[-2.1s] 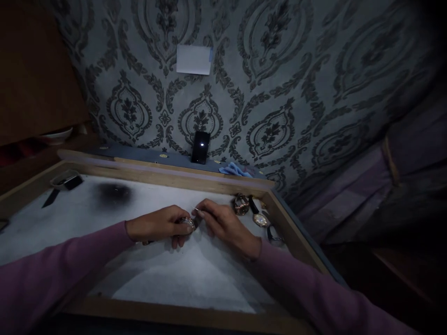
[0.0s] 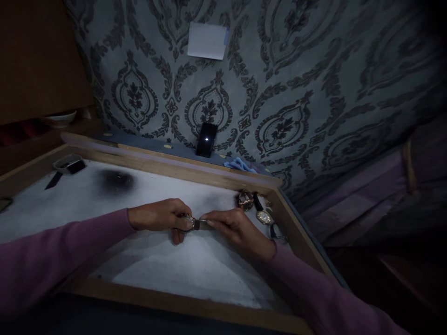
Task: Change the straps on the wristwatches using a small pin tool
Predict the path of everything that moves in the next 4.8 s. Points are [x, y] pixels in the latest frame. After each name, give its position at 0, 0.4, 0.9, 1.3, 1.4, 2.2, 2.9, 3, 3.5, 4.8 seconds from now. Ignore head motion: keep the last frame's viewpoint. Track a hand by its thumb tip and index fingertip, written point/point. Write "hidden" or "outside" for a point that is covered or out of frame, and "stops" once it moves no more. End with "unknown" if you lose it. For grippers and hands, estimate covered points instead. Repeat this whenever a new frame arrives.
right hand: [206, 221]/[196, 224] [206, 221]/[196, 225] [206, 221]/[200, 227] [204, 225]/[199, 236] [204, 225]/[202, 240] [206, 225]/[203, 238] [203, 227]/[205, 242] [207, 227]/[203, 238] [211, 228]/[202, 235] [205, 228]/[206, 236]

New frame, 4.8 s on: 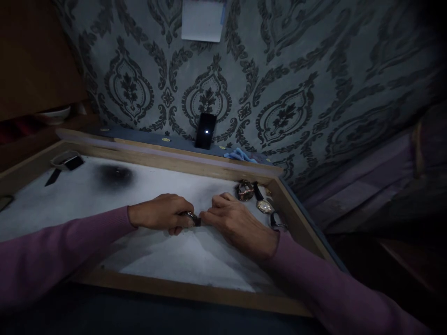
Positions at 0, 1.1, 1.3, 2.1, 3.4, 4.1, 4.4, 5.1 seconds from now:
right hand: [205, 219]/[206, 226] [205, 223]/[203, 234] [201, 221]/[200, 232] [209, 223]/[203, 232] [204, 221]/[202, 231] [203, 219]/[202, 229] [202, 220]/[204, 232] [207, 223]/[209, 236]

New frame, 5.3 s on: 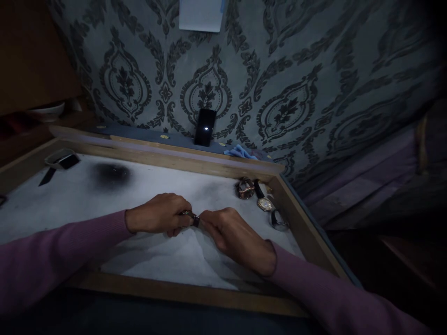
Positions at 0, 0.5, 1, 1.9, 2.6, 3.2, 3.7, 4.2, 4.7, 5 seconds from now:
small metal pin tool: [198, 218] [199, 218] [199, 218] [200, 216] [199, 217] [197, 217] [198, 217] [199, 217] [200, 209] [202, 207]
left hand: [191, 220]/[181, 230] [191, 221]/[181, 229] [191, 222]/[181, 230] [191, 221]/[181, 228] [189, 222]/[179, 229] [189, 220]/[179, 227] [189, 225]/[179, 231] [193, 224]/[180, 228] [195, 227]/[180, 228] [194, 234]/[187, 224]
right hand: [206, 223]/[208, 237] [206, 222]/[205, 235] [203, 220]/[204, 234] [201, 217]/[200, 230] [206, 220]/[204, 233] [199, 217]/[201, 231] [207, 220]/[204, 232] [201, 218]/[200, 230] [200, 211]/[199, 222] [200, 207]/[204, 222]

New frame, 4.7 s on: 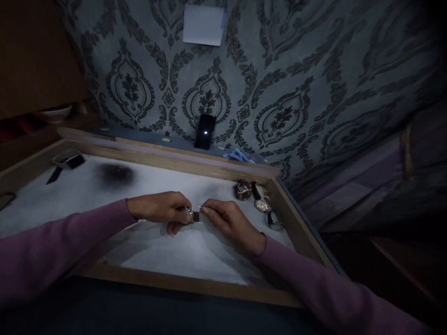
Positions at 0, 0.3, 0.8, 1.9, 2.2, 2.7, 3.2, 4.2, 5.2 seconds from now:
wristwatch with brown leather strap: [188, 215] [187, 213] [187, 212] [188, 205] [188, 205] [187, 202] [189, 219] [196, 196] [195, 197]
small metal pin tool: [201, 207] [203, 205] [204, 205] [205, 203] [205, 205] [206, 206] [203, 214] [207, 201] [209, 195]
left hand: [196, 223]/[183, 225] [196, 229]/[189, 221] [188, 233]/[186, 216] [187, 216]/[192, 206] [192, 212]/[190, 212] [195, 211]/[185, 215] [200, 222]/[184, 228] [200, 203]/[199, 204] [202, 192]/[193, 203]
right hand: [201, 209]/[200, 220] [201, 205]/[204, 219] [202, 203]/[207, 218] [201, 201]/[208, 212] [201, 202]/[203, 212] [203, 203]/[206, 215] [196, 226]/[202, 228] [206, 207]/[209, 213] [215, 195]/[206, 199]

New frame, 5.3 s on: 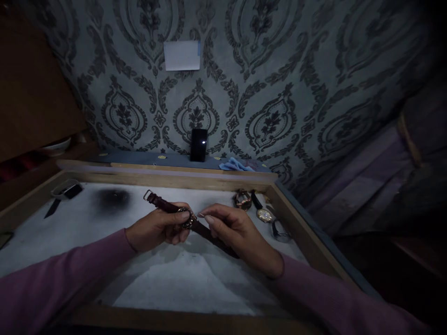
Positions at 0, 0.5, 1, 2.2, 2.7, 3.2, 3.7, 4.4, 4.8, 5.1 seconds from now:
left hand: [192, 213]/[187, 224] [193, 210]/[187, 223] [193, 213]/[187, 225] [195, 214]/[188, 225] [195, 213]/[190, 224] [197, 217]/[188, 228] [196, 216]/[188, 230] [195, 228]/[195, 224] [185, 199]/[198, 221] [185, 201]/[197, 219]
right hand: [204, 216]/[198, 221] [202, 220]/[197, 229] [202, 221]/[202, 235] [205, 219]/[210, 232] [202, 220]/[205, 239] [202, 224]/[211, 244] [204, 226]/[211, 243] [205, 216]/[213, 237] stops

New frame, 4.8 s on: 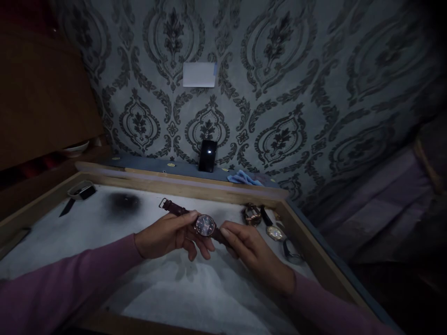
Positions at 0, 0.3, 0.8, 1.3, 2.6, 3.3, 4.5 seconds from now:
wristwatch with brown leather strap: [205, 225] [204, 226] [201, 230] [201, 230] [201, 231] [202, 235] [200, 232]
small metal pin tool: [219, 229] [220, 229] [215, 234] [216, 233] [216, 233] [213, 239] [213, 235]
left hand: [201, 211]/[211, 234] [200, 212]/[210, 232] [213, 235]/[208, 238] [212, 232]/[208, 235] [212, 234]/[208, 238] stops
right hand: [219, 228]/[228, 250] [219, 228]/[228, 250] [217, 233]/[226, 255] [218, 233]/[225, 255] [218, 233]/[220, 250] [218, 239]/[223, 257] [216, 236]/[220, 256]

